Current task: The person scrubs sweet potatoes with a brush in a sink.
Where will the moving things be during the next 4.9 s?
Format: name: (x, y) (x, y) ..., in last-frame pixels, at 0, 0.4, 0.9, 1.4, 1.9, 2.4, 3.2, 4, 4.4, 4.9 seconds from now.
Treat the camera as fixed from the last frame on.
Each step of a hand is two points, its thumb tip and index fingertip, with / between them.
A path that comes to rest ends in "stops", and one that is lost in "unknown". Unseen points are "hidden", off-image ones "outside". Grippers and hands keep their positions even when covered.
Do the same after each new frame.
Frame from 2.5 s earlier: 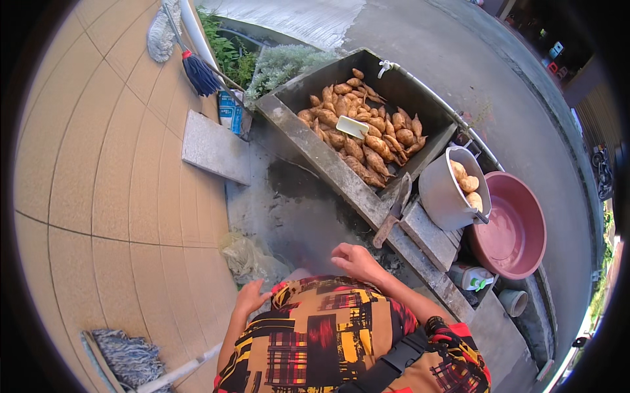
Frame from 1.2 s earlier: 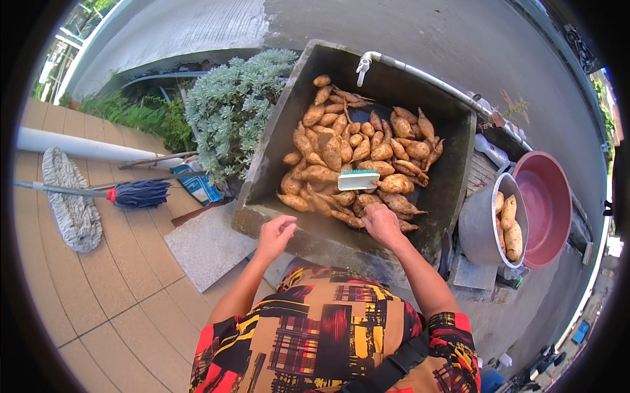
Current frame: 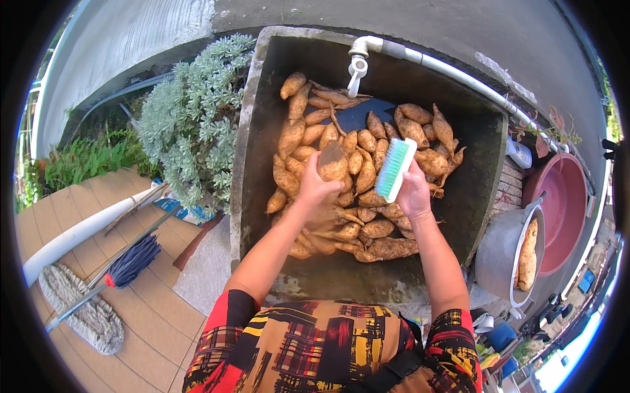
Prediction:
white scrub brush with green bristles: (395, 169) (370, 56) (394, 60) (359, 108) (361, 110) (372, 110) (370, 112) (353, 119) (362, 113) (374, 117)
large sweet potato with a cut end: (333, 163) (339, 125) (347, 107) (342, 118) (344, 119) (340, 115) (341, 114) (335, 116) (345, 118) (344, 119)
white tap lever handle: (355, 76) (360, 74) (365, 72) stops
left hand: (341, 182)/(326, 155) (346, 146)/(332, 111) (353, 129)/(343, 94) (339, 135)/(347, 107) (336, 137)/(347, 114) (332, 135)/(347, 110) (336, 132)/(341, 102) (340, 135)/(341, 104) (337, 135)/(344, 113) (336, 136)/(344, 117)
right hand: (403, 169)/(394, 148) (347, 74)/(393, 43) (380, 80)/(409, 41) (369, 129)/(358, 98) (368, 130)/(353, 105) (377, 130)/(361, 107) (371, 133)/(360, 107) (359, 138)/(352, 111) (366, 131)/(358, 109) (374, 136)/(368, 112)

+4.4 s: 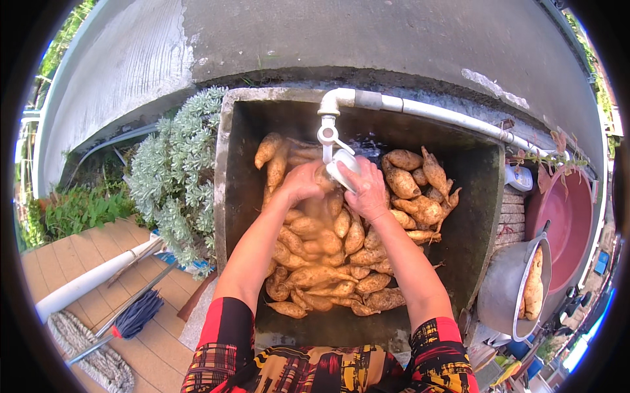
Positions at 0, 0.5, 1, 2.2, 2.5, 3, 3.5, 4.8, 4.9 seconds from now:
white scrub brush with green bristles: (344, 169) (357, 170) (341, 175) (352, 161) (350, 163) (330, 174) (354, 162) (331, 176) (346, 163)
large sweet potato with a cut end: (326, 177) (326, 178) (323, 177) (322, 176) (325, 178) (316, 179) (324, 173) (313, 180) (322, 177)
left hand: (320, 194)/(326, 167) (320, 195)/(327, 171) (318, 196)/(328, 172) (318, 195)/(323, 163) (317, 196)/(326, 168) (326, 192)/(324, 159) (324, 188)/(317, 156) (317, 194)/(321, 161) (319, 194)/(324, 162)

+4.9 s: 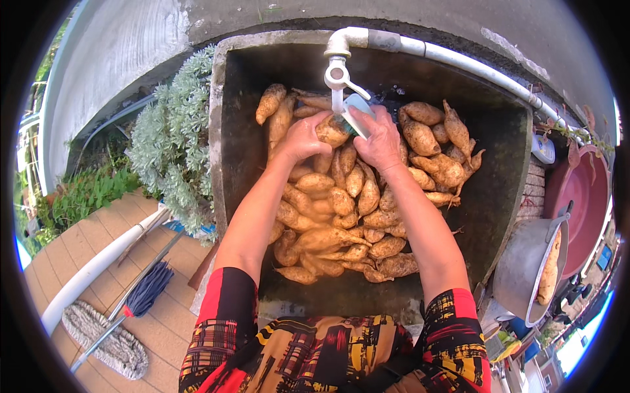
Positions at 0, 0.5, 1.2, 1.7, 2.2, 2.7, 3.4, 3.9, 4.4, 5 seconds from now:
white scrub brush with green bristles: (358, 115) (367, 123) (345, 137) (358, 124) (350, 121) (353, 109) (348, 125) (359, 117) (350, 114) (359, 115)
left hand: (328, 149)/(333, 114) (324, 152)/(335, 118) (343, 137)/(328, 109) (323, 118)/(325, 117) (314, 125)/(327, 113) (316, 117)/(334, 120) stops
right hand: (358, 138)/(349, 111) (370, 146)/(352, 121) (344, 158)/(344, 126) (351, 133)/(359, 105) (343, 134)/(347, 103) (337, 125)/(349, 100) (330, 143)/(343, 117) (337, 128)/(354, 106) (338, 118)/(352, 96) (346, 119)/(361, 100)

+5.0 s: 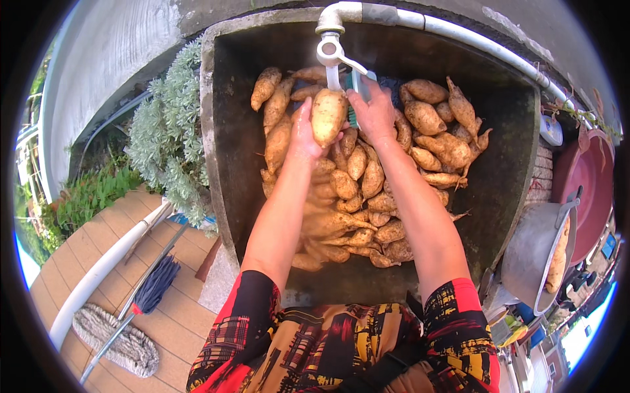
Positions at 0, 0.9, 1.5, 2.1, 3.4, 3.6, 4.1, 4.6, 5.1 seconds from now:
white scrub brush with green bristles: (359, 95) (361, 97) (340, 108) (331, 126) (349, 103) (320, 160) (355, 118) (345, 99) (356, 123)
large sweet potato with a cut end: (328, 116) (332, 123) (318, 118) (316, 125) (321, 122) (320, 114) (314, 122) (321, 118) (322, 118)
left hand: (312, 96)/(334, 96) (316, 104)/(334, 100) (301, 99)/(330, 99) (308, 108)/(327, 101) (299, 104)/(335, 104) (299, 101)/(328, 100) (285, 104)/(321, 98) (312, 88)/(330, 95) (305, 90)/(322, 98)
right hand: (346, 99)/(361, 79) (352, 97)/(365, 77) (326, 123)/(341, 97) (319, 136)/(335, 105) (350, 93)/(354, 81) (309, 166)/(328, 131) (351, 107)/(354, 91) (341, 86)/(359, 77) (346, 127)/(359, 108)

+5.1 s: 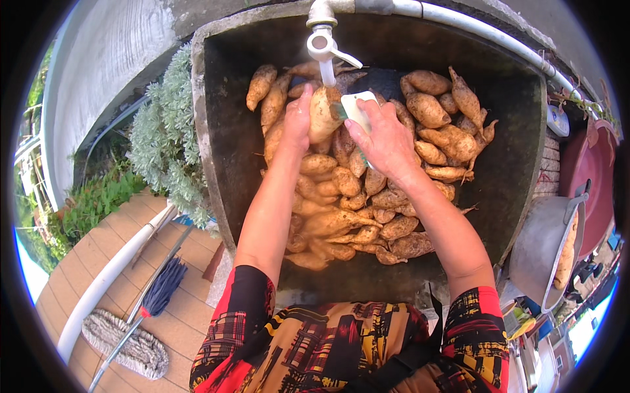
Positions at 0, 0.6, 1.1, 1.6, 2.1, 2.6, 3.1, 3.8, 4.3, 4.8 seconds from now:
white scrub brush with green bristles: (358, 118) (355, 113) (390, 91) stops
large sweet potato with a cut end: (324, 113) (320, 108) (327, 95) (339, 116) (574, 255) (564, 266) stops
small tapered sweet potato: hidden hidden hidden hidden hidden (320, 131) (320, 131) (322, 121) (337, 99) (333, 99)
left hand: (305, 85)/(323, 93) (303, 79)/(323, 83) (306, 73)/(339, 75) (308, 123)/(323, 109) (301, 176)/(302, 164) (308, 158)/(308, 149) (326, 134)/(321, 125) (332, 132)/(328, 114) (324, 78)/(328, 72) (322, 67)/(327, 63)
right hand: (348, 122)/(362, 102) (346, 111)/(360, 94) (377, 120)/(386, 99) (326, 131)/(352, 108) (557, 268)/(590, 254) (484, 219)/(493, 204) (380, 136)/(380, 123) (400, 124)/(406, 111) (337, 94)/(344, 92) (317, 113)/(333, 87)

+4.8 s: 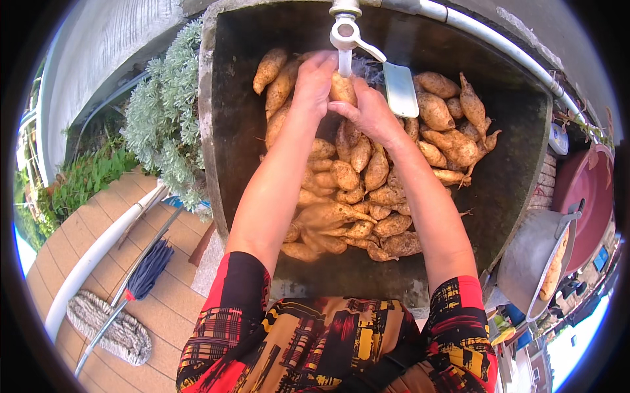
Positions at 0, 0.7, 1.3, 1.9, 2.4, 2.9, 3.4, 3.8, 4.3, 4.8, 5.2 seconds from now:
white scrub brush with green bristles: (401, 89) (401, 89) (395, 82) (382, 81) (354, 76) (364, 81) (354, 90) (339, 108) (326, 127) (346, 115) (326, 121)
small tapered sweet potato: (343, 90) (332, 90) (337, 89) (330, 85) (334, 98) (340, 104) (335, 106) (334, 93) (331, 94) (336, 89) (325, 82)
left hand: (333, 57)/(339, 53) (328, 46)/(338, 48) (319, 65)/(346, 67) (315, 67)/(336, 69) (328, 73)/(343, 67) (332, 81)/(347, 78) (328, 80)/(344, 78) (322, 79)/(339, 71) (318, 80)/(342, 83) (318, 75)/(336, 70) (317, 71)/(334, 71)
right hand: (325, 103)/(342, 78) (322, 111)/(325, 94) (386, 88)/(404, 75) (386, 102)/(386, 84) (355, 97)/(352, 67) (360, 105)/(355, 74) (355, 111)/(350, 82) (344, 133)/(336, 101) (332, 144)/(326, 116) (342, 135)/(342, 107) (329, 137)/(332, 108)

